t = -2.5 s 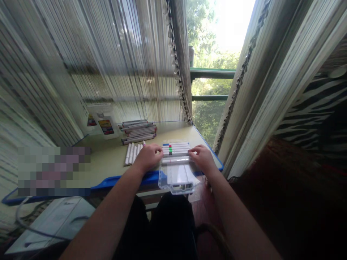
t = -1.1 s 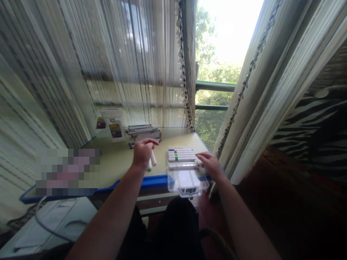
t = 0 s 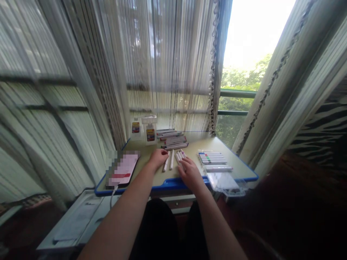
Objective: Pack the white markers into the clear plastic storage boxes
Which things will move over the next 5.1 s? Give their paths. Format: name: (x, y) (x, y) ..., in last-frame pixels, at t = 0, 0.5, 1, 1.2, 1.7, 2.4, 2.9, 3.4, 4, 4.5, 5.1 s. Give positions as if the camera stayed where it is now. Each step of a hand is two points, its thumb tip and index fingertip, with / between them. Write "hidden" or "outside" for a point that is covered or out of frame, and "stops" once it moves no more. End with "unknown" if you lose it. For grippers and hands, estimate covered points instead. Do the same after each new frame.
left hand: (169, 156)/(169, 155) (174, 157)/(171, 154) (171, 155)/(171, 156) (171, 157)/(171, 156) (172, 157)/(170, 156) (171, 157)/(170, 156) (171, 157)/(170, 157) (172, 157)/(170, 156) (174, 159)/(173, 158) (174, 162)/(173, 158) (170, 159)/(171, 156)
right hand: (179, 167)/(177, 162) (177, 172)/(173, 164) (178, 172)/(175, 164) (178, 171)/(175, 163) (176, 173)/(174, 165) (177, 172)/(176, 165) (175, 173)/(174, 165) (174, 173)/(173, 164) (176, 172)/(177, 164) (177, 173)/(173, 168) (178, 175)/(172, 168)

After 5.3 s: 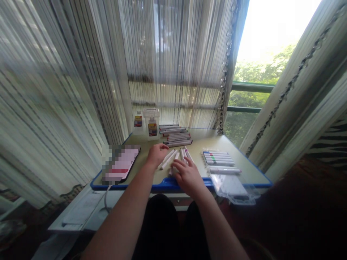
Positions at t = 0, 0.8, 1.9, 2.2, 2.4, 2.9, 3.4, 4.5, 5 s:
white marker with purple band: hidden (189, 153) (187, 155) (186, 156) (187, 155) (186, 155) (187, 154) (186, 151) (181, 153)
left hand: (166, 150)/(169, 150) (167, 154)/(169, 153) (167, 153)/(168, 153) (166, 154)/(169, 154) (167, 155)/(168, 155) (165, 153)/(167, 153) (166, 154)/(168, 154) (169, 151)/(169, 150) (173, 148)/(173, 145)
right hand: (178, 174)/(170, 167) (178, 173)/(172, 165) (190, 165)/(185, 162) (191, 163)/(187, 160) (191, 163)/(187, 160) (189, 163)/(184, 160) (195, 162)/(192, 157) stops

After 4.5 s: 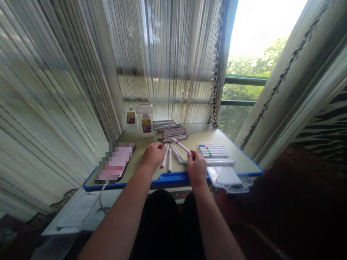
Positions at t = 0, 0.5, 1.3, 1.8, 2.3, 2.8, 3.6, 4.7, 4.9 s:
white marker with purple band: (182, 146) (177, 148) (199, 145) (222, 144) (219, 151) (219, 152) stops
left hand: (165, 148)/(165, 146) (168, 144)/(168, 141) (185, 144)/(184, 147) (214, 147)/(210, 148) (212, 150)/(209, 151) (211, 153)/(207, 152) (208, 150)/(205, 151) (210, 153)/(207, 153) (209, 154)/(206, 153)
right hand: (190, 154)/(188, 153) (189, 154)/(187, 154) (217, 146)/(213, 144) (235, 146)/(230, 145) (231, 151)/(227, 150) stops

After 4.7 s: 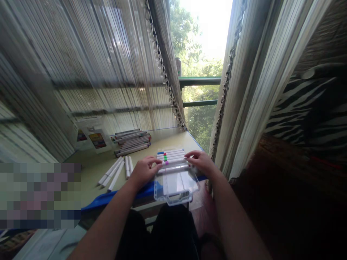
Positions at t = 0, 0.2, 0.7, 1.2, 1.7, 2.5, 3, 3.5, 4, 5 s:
white marker with pale band: (131, 165) (131, 165) (131, 165) (131, 165) (131, 165) (131, 165) (126, 170) (133, 166) (127, 162) (169, 155)
left hand: (162, 165)/(162, 164) (161, 165)/(162, 164) (161, 165)/(162, 165) (160, 164)/(161, 165) (161, 164)/(162, 168) (151, 162)/(154, 155) (115, 167)/(119, 165) (120, 176)/(125, 171) (118, 170)/(121, 161) (152, 163)/(156, 158)
right hand: (186, 159)/(184, 158) (187, 160)/(184, 159) (187, 161)/(183, 160) (185, 158)/(184, 161) (185, 158)/(184, 163) (186, 154)/(183, 155) (122, 181)/(118, 173) (131, 176)/(129, 176) (124, 170)/(120, 169) (179, 160)/(178, 156)

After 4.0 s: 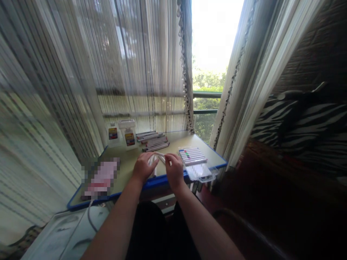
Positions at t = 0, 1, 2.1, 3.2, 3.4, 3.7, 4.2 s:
white marker with pale band: (160, 155) (192, 150) (188, 148) (195, 160) stops
left hand: (158, 159)/(157, 153) (183, 155)/(183, 151) (195, 146)/(190, 146) (190, 163)/(189, 163) stops
right hand: (168, 157)/(163, 157) (205, 151)/(203, 149) (201, 155)/(198, 151) (206, 160)/(203, 157) stops

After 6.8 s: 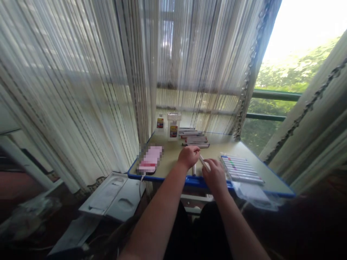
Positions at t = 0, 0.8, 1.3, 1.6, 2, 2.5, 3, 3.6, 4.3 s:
white marker: (203, 162) (218, 154) (253, 171) (250, 172) (248, 171) (248, 173) (247, 175) (248, 175) (244, 171)
left hand: (198, 151)/(201, 150) (211, 154)/(211, 152) (241, 172)/(241, 171) (241, 172)/(242, 172) (239, 172)/(240, 172) (239, 174)/(241, 173) (236, 174)/(239, 175) (236, 174)/(240, 176) (228, 167)/(232, 167)
right hand: (205, 166)/(202, 161) (233, 158)/(228, 158) (272, 176)/(267, 175) (265, 173)/(260, 173) (264, 174)/(259, 173) (261, 176)/(256, 174) (263, 177)/(257, 175) (265, 177)/(258, 175) (265, 176)/(259, 173)

